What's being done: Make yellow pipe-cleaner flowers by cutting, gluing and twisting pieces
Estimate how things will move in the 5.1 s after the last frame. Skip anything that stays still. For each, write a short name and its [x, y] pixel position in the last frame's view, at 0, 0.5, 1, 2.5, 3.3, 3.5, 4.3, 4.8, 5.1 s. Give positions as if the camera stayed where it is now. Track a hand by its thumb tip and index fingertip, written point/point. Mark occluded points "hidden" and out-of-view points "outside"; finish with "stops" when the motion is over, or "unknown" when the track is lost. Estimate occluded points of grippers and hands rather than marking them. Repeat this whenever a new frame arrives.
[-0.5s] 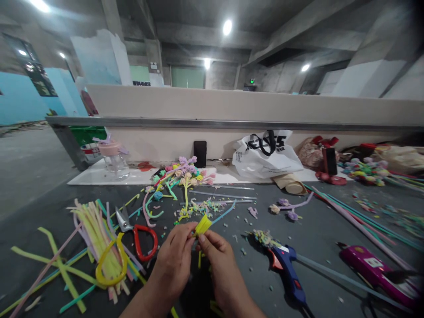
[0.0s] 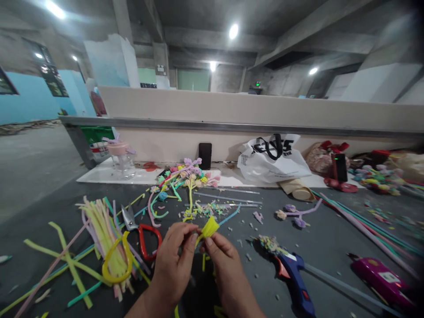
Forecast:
left hand: [192, 238]/[198, 230] [194, 240]/[200, 232] [196, 239]/[199, 236] [199, 239]/[197, 240] [195, 239]/[192, 231] [194, 239]/[191, 229] [195, 231]/[194, 233] [198, 236]/[198, 236] [197, 238]/[197, 238]
right hand: [206, 239]/[199, 235] [202, 244]/[194, 232] [204, 241]/[200, 231] [203, 242]/[204, 242] [203, 243]/[203, 244] [203, 242]/[203, 245] [210, 238]/[209, 238] [205, 240]/[205, 239] [204, 241]/[203, 241]

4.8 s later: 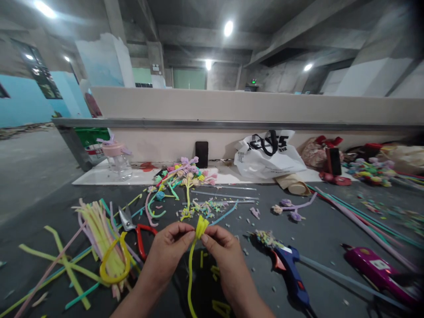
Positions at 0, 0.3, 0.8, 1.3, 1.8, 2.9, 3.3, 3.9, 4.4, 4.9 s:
yellow pipe-cleaner flower with long stem: [200, 229] [200, 230] [199, 231] [201, 228] [205, 230] [198, 230] [202, 228] [210, 225] [207, 215] [211, 215]
left hand: [194, 233]/[194, 233] [194, 234]/[194, 234] [193, 237]/[196, 237] [191, 231]/[191, 233] [187, 233]/[188, 233] [198, 238]/[194, 239] [191, 231]/[192, 232] [180, 218]/[188, 221] [169, 224]/[177, 224] [173, 225]/[182, 228]
right hand: [201, 236]/[201, 235] [201, 237]/[199, 237] [200, 238]/[199, 240] [203, 235]/[205, 236] [206, 238]/[207, 237] [198, 239]/[201, 240] [202, 235]/[205, 237] [209, 233]/[209, 236] [210, 221]/[209, 224] [213, 220]/[213, 222]

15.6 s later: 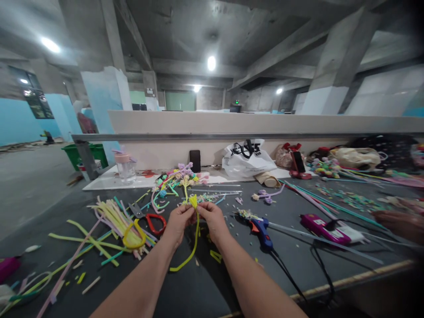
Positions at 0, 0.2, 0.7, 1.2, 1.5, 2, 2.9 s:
left hand: [197, 209]/[197, 210] [197, 208]/[199, 211] [196, 212]/[195, 219] [196, 208]/[198, 209] [196, 209]/[196, 212] [196, 210]/[195, 212] [193, 210]/[193, 214]

